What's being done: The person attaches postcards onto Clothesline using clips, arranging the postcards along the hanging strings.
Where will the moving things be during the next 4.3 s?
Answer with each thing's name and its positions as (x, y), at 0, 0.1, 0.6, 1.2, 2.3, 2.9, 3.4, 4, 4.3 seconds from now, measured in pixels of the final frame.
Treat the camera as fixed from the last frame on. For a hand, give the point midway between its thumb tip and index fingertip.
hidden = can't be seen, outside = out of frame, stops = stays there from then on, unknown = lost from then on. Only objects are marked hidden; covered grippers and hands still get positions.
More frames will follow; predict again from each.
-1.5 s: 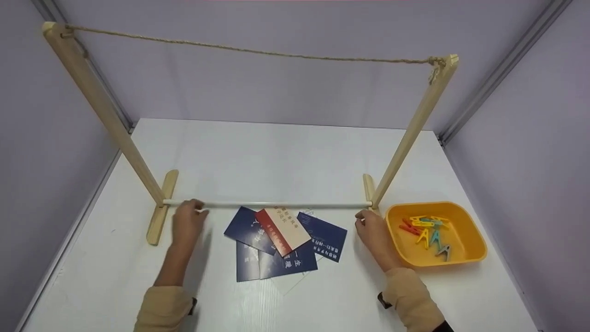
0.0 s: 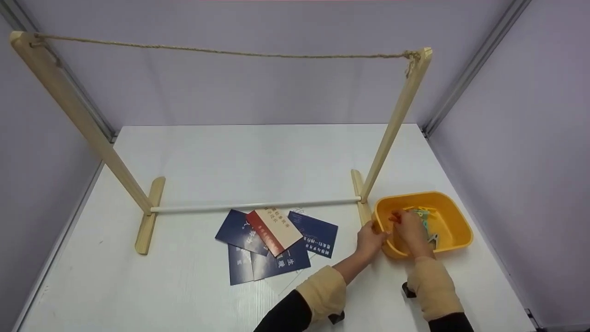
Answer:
left hand: (383, 227) (383, 227) (381, 229) (382, 229) (381, 229) (312, 221) (260, 225) (256, 228) (255, 231)

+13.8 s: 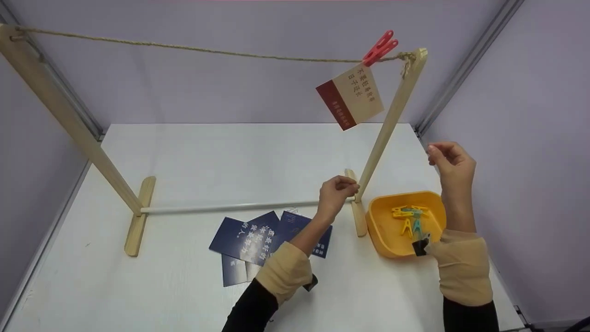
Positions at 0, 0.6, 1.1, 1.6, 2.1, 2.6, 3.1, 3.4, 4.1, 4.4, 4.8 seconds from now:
yellow clothes clip: (407, 227) (407, 227) (407, 227) (407, 227) (407, 227) (407, 227) (407, 224) (407, 225) (409, 214) stops
left hand: (355, 184) (367, 215) (373, 221) stops
right hand: (430, 148) (422, 181) (420, 202) (420, 208) (414, 213) (410, 218) (404, 228) (403, 230) (408, 214) (415, 214) (416, 212)

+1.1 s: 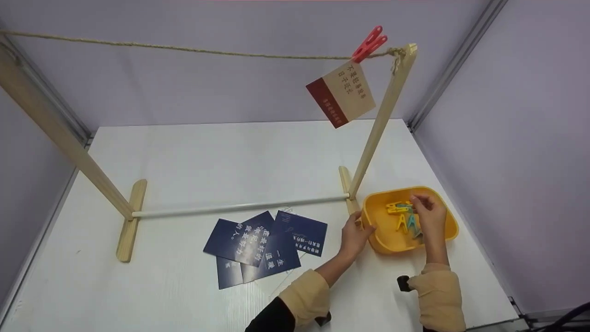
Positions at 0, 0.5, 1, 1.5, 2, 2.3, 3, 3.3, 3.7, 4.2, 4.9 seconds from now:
yellow clothes clip: (402, 222) (402, 222) (402, 222) (402, 222) (402, 220) (401, 220) (403, 210) (405, 210) (404, 208) (402, 209) (397, 204)
left hand: (367, 218) (368, 220) (368, 221) (368, 221) (368, 220) (368, 220) (368, 220) (367, 220) (368, 220) (368, 222) (295, 242)
right hand: (414, 198) (414, 204) (408, 208) (405, 214) (399, 224) (398, 226) (403, 210) (409, 209) (411, 207) (407, 209) (403, 203)

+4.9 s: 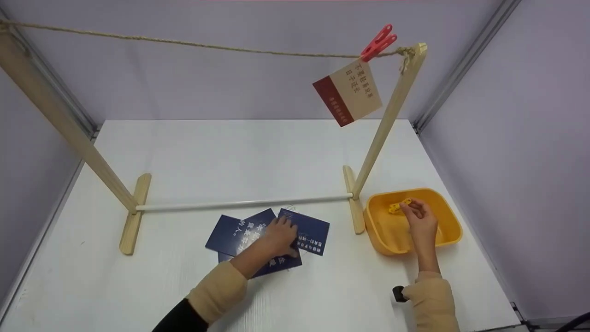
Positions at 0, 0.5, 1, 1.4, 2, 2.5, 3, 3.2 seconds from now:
navy postcard with four large white characters: (275, 258) (276, 257) (277, 247) (286, 241) (296, 227) (301, 219) (304, 200) (308, 188)
yellow clothes clip: (401, 205) (397, 205) (398, 208) (396, 210) (393, 211) (388, 208) (375, 185) (371, 170)
left hand: (297, 240) (290, 240) (291, 228) (296, 217) (295, 205) (291, 198) (289, 181) (290, 172)
right hand: (406, 204) (401, 204) (402, 208) (399, 208) (396, 208) (391, 205) (380, 184) (376, 168)

